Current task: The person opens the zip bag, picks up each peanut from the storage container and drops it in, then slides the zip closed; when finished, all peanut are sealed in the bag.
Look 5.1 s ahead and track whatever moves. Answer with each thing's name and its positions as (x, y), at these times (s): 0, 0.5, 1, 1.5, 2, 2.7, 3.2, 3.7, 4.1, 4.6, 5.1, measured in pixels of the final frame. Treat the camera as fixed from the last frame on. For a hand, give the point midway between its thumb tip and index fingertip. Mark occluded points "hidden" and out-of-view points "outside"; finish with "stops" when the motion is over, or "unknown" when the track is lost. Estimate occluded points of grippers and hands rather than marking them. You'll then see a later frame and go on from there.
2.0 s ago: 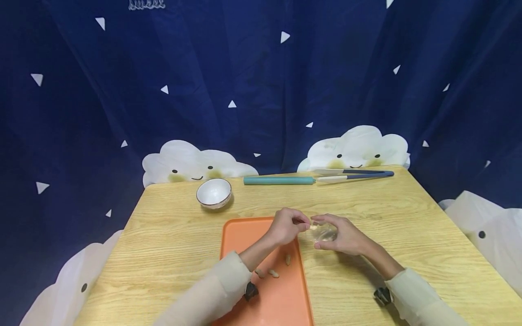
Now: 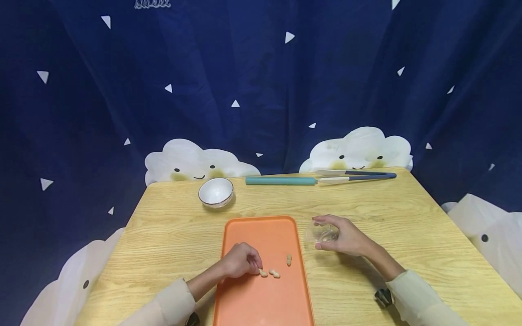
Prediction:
peanut in shell: (262, 273) (264, 255) (283, 233) (307, 225) hidden hidden hidden hidden hidden hidden hidden
peanut in shell: (289, 260) (289, 260) (289, 260) (289, 260) (289, 260) (289, 260) (290, 260) (292, 246) (301, 233) (314, 229) hidden
left hand: (262, 270) (263, 252) (283, 232) (305, 225) (305, 226) (291, 250) (295, 260) (295, 244) (302, 230) (312, 228) (288, 236)

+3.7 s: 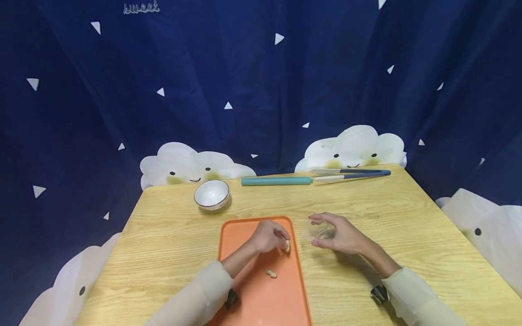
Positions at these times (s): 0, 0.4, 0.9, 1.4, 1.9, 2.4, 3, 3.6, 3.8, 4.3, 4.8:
peanut in shell: (287, 245) (296, 232) (309, 228) hidden hidden hidden hidden hidden hidden hidden hidden
peanut in shell: (271, 273) (271, 273) (271, 273) (271, 273) (271, 273) (272, 274) (275, 247) (300, 226) (309, 225) hidden hidden
left hand: (290, 244) (297, 229) (307, 228) (284, 235) (270, 263) (272, 274) (277, 248) (300, 225) (308, 226) (309, 230) (313, 235)

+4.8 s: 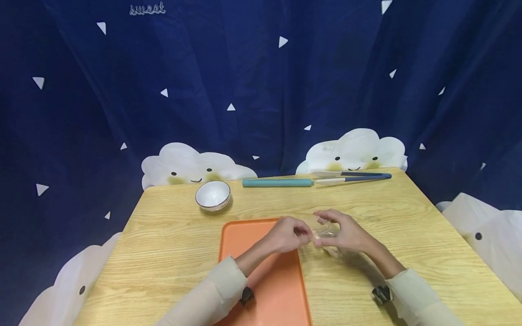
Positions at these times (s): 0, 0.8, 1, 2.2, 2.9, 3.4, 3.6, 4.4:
left hand: (314, 237) (310, 218) (310, 218) (312, 217) (316, 217) (320, 219) (321, 220) (324, 220)
right hand: (317, 227) (330, 219) (333, 218) (340, 214) (336, 215) (332, 217) (330, 218) (329, 221)

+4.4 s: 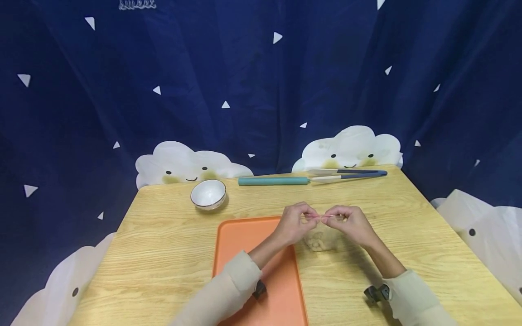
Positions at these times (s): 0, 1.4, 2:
left hand: (320, 219) (305, 218) (308, 221)
right hand: (325, 219) (339, 215) (347, 214)

